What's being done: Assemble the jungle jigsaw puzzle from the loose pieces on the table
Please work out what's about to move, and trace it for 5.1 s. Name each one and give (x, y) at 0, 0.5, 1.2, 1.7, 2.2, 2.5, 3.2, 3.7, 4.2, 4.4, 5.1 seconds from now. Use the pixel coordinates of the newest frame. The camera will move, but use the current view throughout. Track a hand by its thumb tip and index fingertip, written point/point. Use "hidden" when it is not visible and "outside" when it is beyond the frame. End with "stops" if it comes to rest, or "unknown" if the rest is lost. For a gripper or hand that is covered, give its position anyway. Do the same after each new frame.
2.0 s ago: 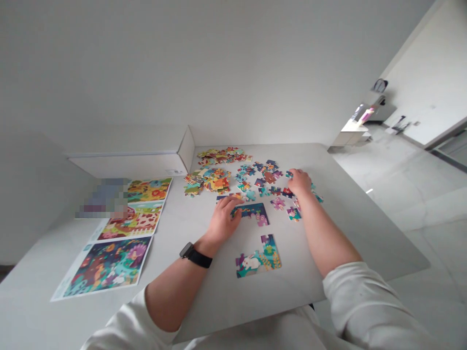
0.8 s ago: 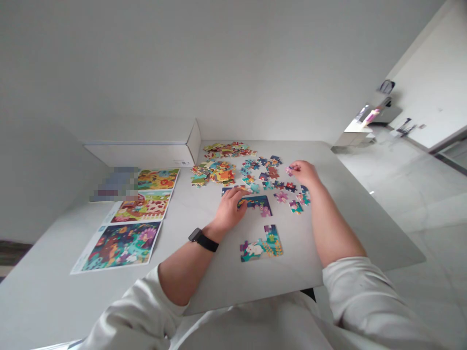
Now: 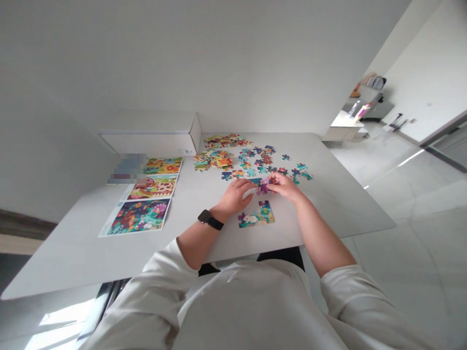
purple and pink puzzle piece: (266, 182) (265, 191) stops
left hand: (251, 193)/(258, 187) (256, 203)/(260, 196) (257, 210)/(263, 205) (259, 215)/(263, 206) (259, 217)/(263, 206) (260, 217)/(264, 206) (245, 193)/(246, 189) (250, 200)/(252, 186) (248, 195)/(250, 183) (241, 188)/(242, 179) (236, 188)/(232, 176)
right hand: (265, 187)/(269, 182) (262, 196)/(264, 191) (264, 198)/(263, 195) (263, 199)/(262, 196) (264, 199)/(262, 195) (264, 199)/(262, 196) (262, 196)/(259, 193) (265, 197)/(259, 190) (279, 180)/(276, 174) (296, 174)/(293, 169) (290, 187)/(289, 181)

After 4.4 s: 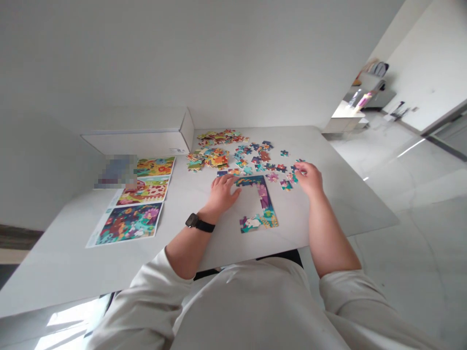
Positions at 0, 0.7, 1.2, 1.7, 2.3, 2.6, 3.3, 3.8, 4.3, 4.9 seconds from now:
navy blue corner puzzle piece: (222, 173) (222, 173) (222, 173) (222, 173) (222, 173) (222, 173) (222, 173) (222, 173) (224, 179) (230, 182)
left hand: (238, 189)/(238, 179) (233, 188)/(228, 176) (235, 190)/(232, 176) (235, 190)/(234, 177) (213, 170)/(215, 168) (193, 166)/(191, 164) (217, 180)/(220, 174) (221, 185)/(224, 181) (221, 187)/(223, 175) (225, 189)/(231, 183)
right hand: (296, 171)/(292, 165) (289, 185)/(288, 178) (281, 180)/(277, 177) (277, 182)/(273, 179) (276, 178)/(270, 177) (274, 178)/(269, 178) (257, 158)/(249, 156) (251, 173)/(242, 173) (248, 171)/(241, 171) (245, 176)/(239, 178)

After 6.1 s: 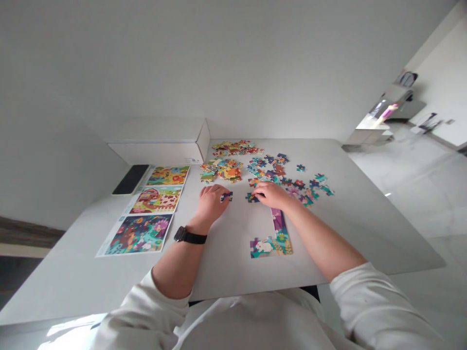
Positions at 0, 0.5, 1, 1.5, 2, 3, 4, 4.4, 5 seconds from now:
purple and pink puzzle piece: (277, 215) (277, 215) (277, 215) (277, 213) (283, 208) stops
dark blue joined puzzle section: (255, 198) (255, 198) (255, 198) (268, 195) (273, 192) stops
joined puzzle section with white rabbit: (272, 246) (272, 246) (272, 246) (272, 246) (278, 240) stops
left hand: (227, 197)/(230, 196) (230, 198)/(232, 195) (252, 222)/(254, 206) (254, 243)/(256, 209) (260, 236)/(261, 205) (244, 198)/(248, 194) stops
right hand: (256, 194)/(251, 196) (267, 179)/(262, 180) (283, 172)/(278, 170) (281, 238)/(269, 210) (286, 231)/(274, 204) (296, 182)/(293, 173) (291, 181)/(281, 177) (293, 185)/(280, 181) (307, 178)/(301, 171)

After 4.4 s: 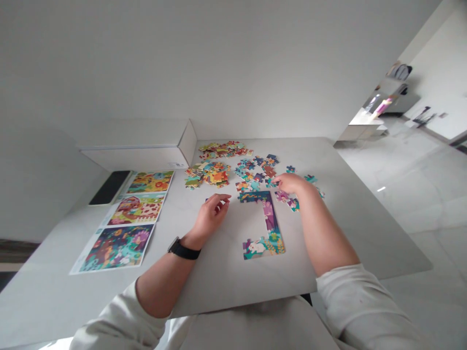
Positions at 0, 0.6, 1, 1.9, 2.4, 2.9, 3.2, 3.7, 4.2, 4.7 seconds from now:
left hand: (226, 204)/(230, 199) (228, 207)/(232, 200) (229, 206)/(233, 200) (229, 207)/(233, 201) (229, 206)/(233, 200) (248, 184)/(251, 179) (257, 184)/(258, 176) (251, 196)/(251, 180) (251, 198)/(253, 182) (253, 190)/(256, 180)
right hand: (282, 189)/(270, 184) (297, 181)/(291, 173) (294, 187)/(286, 181) (290, 185)/(291, 183) (305, 178)/(301, 172) (311, 179)/(309, 178) (315, 179)/(314, 178) (327, 188)/(325, 186) (322, 200)/(321, 193) (320, 194)/(323, 188)

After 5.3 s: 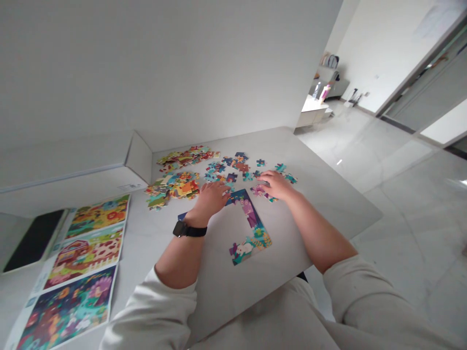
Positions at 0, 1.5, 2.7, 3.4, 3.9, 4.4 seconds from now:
teal leaf-patterned puzzle piece: hidden hidden hidden (209, 176) (211, 176) (219, 168)
dark purple puzzle piece: hidden (221, 167) (217, 167) (233, 162) hidden hidden
left hand: (227, 194)/(230, 190) (223, 188)/(221, 182) (215, 186)/(221, 184) (194, 183)/(196, 167) (183, 181)/(184, 166) (176, 166)/(176, 160)
right hand: (260, 185)/(255, 181) (227, 171)/(216, 169) (217, 171)/(215, 166) (236, 169)/(235, 168) (220, 179)/(213, 173) (226, 168)/(231, 164)

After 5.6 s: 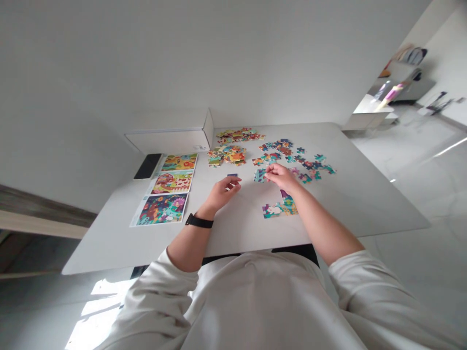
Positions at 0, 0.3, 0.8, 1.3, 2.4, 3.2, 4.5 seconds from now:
teal leaf-patterned puzzle piece: (260, 175) (250, 187) (236, 203) (232, 209) stops
teal and purple flower puzzle piece: hidden (305, 176) (305, 176) (305, 176) (305, 176) (295, 168) (249, 186)
left hand: (241, 185)/(240, 182) (249, 193)/(247, 184) (237, 205)/(239, 202) (233, 210)/(236, 206) (237, 186)/(237, 186) (238, 188)/(240, 183) (247, 194)/(249, 181)
right hand: (264, 175)/(267, 173) (253, 188)/(256, 186) (253, 188)/(252, 186) (254, 190)/(250, 189) (305, 176)/(305, 171) (293, 170)/(297, 170) (254, 186)/(257, 189)

